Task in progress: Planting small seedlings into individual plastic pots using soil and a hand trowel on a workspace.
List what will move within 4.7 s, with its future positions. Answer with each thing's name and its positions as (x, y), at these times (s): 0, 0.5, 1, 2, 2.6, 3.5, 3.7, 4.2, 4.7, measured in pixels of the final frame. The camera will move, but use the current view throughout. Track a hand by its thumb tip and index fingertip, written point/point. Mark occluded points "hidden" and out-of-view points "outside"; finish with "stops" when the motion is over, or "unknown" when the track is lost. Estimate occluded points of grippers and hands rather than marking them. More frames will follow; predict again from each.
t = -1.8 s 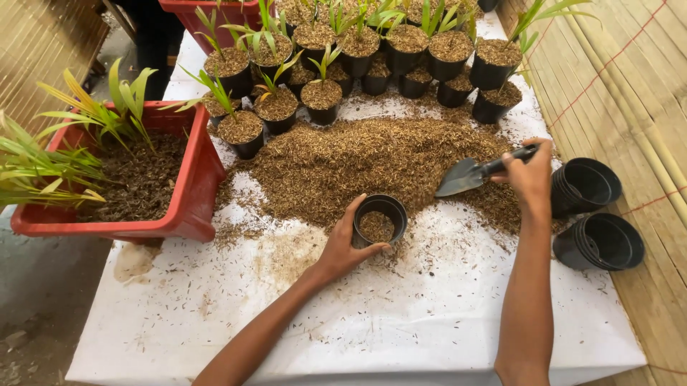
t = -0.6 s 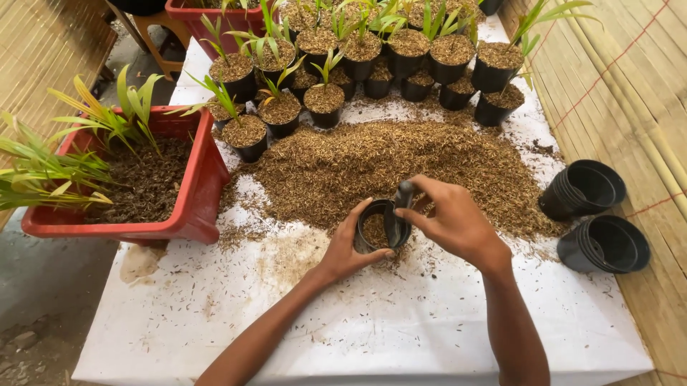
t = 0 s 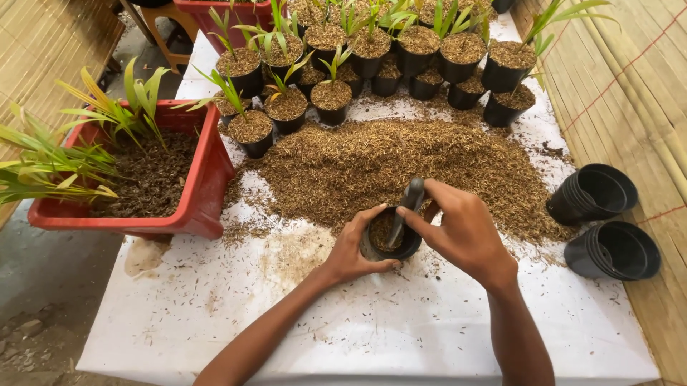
dark hand trowel: (405, 210) (400, 219) (406, 210) (405, 205) (407, 206) (402, 204) (407, 195) (399, 200) (399, 201)
left hand: (396, 266)/(385, 207) (396, 265)/(381, 205) (396, 265)/(381, 205) (397, 254)/(377, 201) stops
right hand: (400, 215)/(407, 200) (391, 228)/(404, 218) (396, 207)/(412, 206) (402, 202)/(410, 192) (396, 193)/(409, 180) (398, 192)/(404, 184) (405, 182)/(410, 172) (395, 198)/(402, 190) (393, 192)/(403, 189)

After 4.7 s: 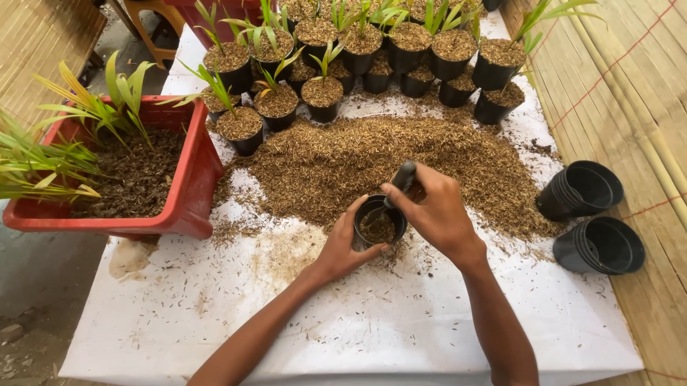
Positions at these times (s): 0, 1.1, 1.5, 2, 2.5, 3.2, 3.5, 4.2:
left hand: (390, 251)/(367, 197) (390, 252)/(368, 197) (390, 251)/(367, 197) (390, 253)/(367, 198) (389, 253)/(367, 200) (388, 253)/(368, 198) (384, 257)/(370, 200) (384, 263)/(371, 205)
right hand: (386, 190)/(396, 188) (391, 191)/(404, 192) (391, 191)/(405, 188) (392, 192)/(405, 195) (395, 188)/(406, 184) (393, 190)/(403, 180) (390, 199)/(398, 189) (384, 206)/(391, 199)

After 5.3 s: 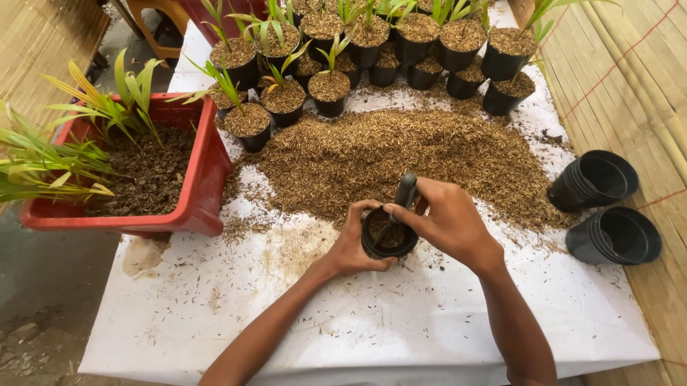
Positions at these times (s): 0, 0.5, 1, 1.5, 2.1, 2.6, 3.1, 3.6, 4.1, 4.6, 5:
dark hand trowel: (397, 212) (409, 205) (408, 212) (410, 214) (417, 214) (433, 187) (500, 174) (473, 178) (496, 163) (474, 172) (484, 174)
small black plastic pot with soil: (389, 233) (390, 230) (392, 230) (396, 227) (399, 225) (397, 220) stops
left hand: (403, 265)/(385, 208) (400, 263)/(383, 206) (402, 265)/(385, 206) (400, 260)/(389, 201) (400, 258)/(387, 197) (405, 248)/(383, 190) (402, 247)/(383, 194) (402, 248)/(383, 195) (401, 243)/(379, 190) (400, 246)/(384, 195) (396, 249)/(375, 206)
right hand: (391, 211)/(404, 206) (398, 198)/(413, 195) (397, 204)/(411, 205) (399, 212)/(412, 209) (405, 211)/(420, 214) (430, 176)/(439, 181) (520, 148)/(537, 139) (493, 162)/(506, 153) (521, 155)/(541, 144) (499, 160)/(519, 145) (511, 160)/(539, 140)

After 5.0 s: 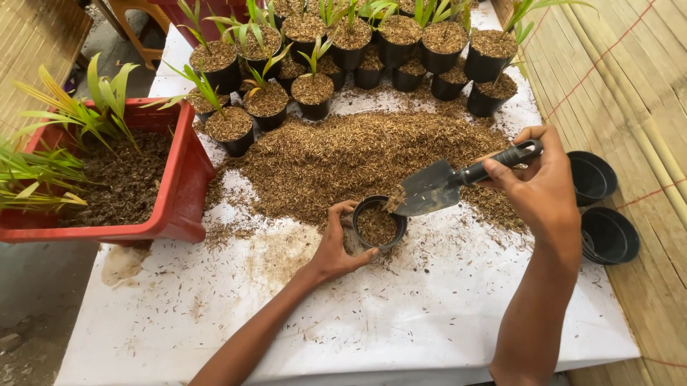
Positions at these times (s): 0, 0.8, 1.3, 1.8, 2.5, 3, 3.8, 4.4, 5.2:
dark hand trowel: (462, 178) (403, 194) (396, 203) (399, 200) (402, 200) (398, 208) stops
left hand: (377, 254)/(356, 210) (382, 252)/(361, 202) (379, 250)/(359, 198) (379, 249)/(363, 196) (380, 251)/(363, 198) (377, 248)/(364, 199) (379, 249)/(364, 206) (378, 250)/(369, 210) (378, 249)/(369, 214)
right hand: (488, 164)/(514, 144) (403, 193)/(419, 172) (400, 203)/(403, 193) (397, 194)/(404, 188) (393, 191)/(412, 190) (388, 203)/(404, 202) (388, 204)/(404, 208) (392, 204)/(411, 211) (390, 208)/(405, 209)

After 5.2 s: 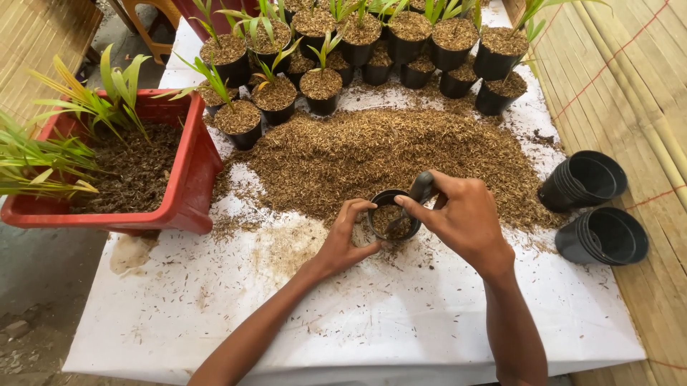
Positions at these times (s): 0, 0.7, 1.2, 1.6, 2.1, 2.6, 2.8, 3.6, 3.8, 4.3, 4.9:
dark hand trowel: (410, 206) (405, 205) (402, 201) (403, 199) (397, 200) (400, 193) (402, 194) (408, 192) (405, 193) (408, 195) (415, 193)
right hand: (398, 202)/(413, 204) (391, 207)/(405, 205) (391, 201)/(403, 198) (395, 203)/(406, 196) (391, 199)/(400, 196) (394, 187)/(408, 188) (395, 188)/(410, 192) (400, 183)/(416, 182) (398, 186)/(410, 182) (400, 179)/(411, 175) (405, 180)/(419, 177)

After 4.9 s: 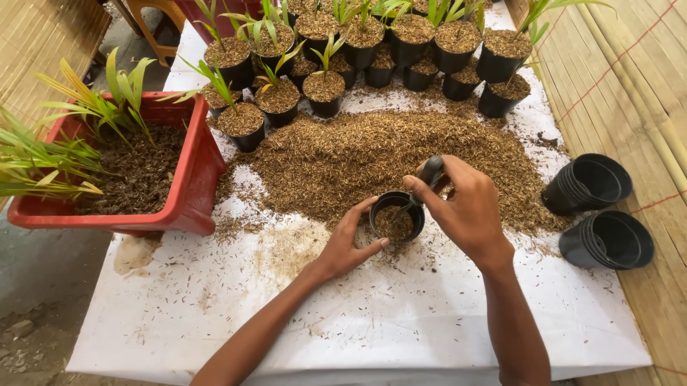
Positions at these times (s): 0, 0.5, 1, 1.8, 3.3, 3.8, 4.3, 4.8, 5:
dark hand trowel: (416, 196) (415, 201) (412, 199) (409, 198) (409, 202) (412, 196) (477, 157) (492, 174) (473, 178)
left hand: (388, 245)/(377, 201) (388, 245)/(378, 202) (388, 244)/(377, 201) (364, 223)/(379, 203) (389, 253)/(377, 200) stops
right hand: (406, 182)/(420, 180) (405, 190)/(419, 184) (406, 187)/(418, 181) (402, 184)/(416, 184) (401, 191)/(417, 193) (403, 185)/(417, 188) (497, 126)/(498, 139) (512, 151)/(532, 141) (492, 156)/(511, 148)

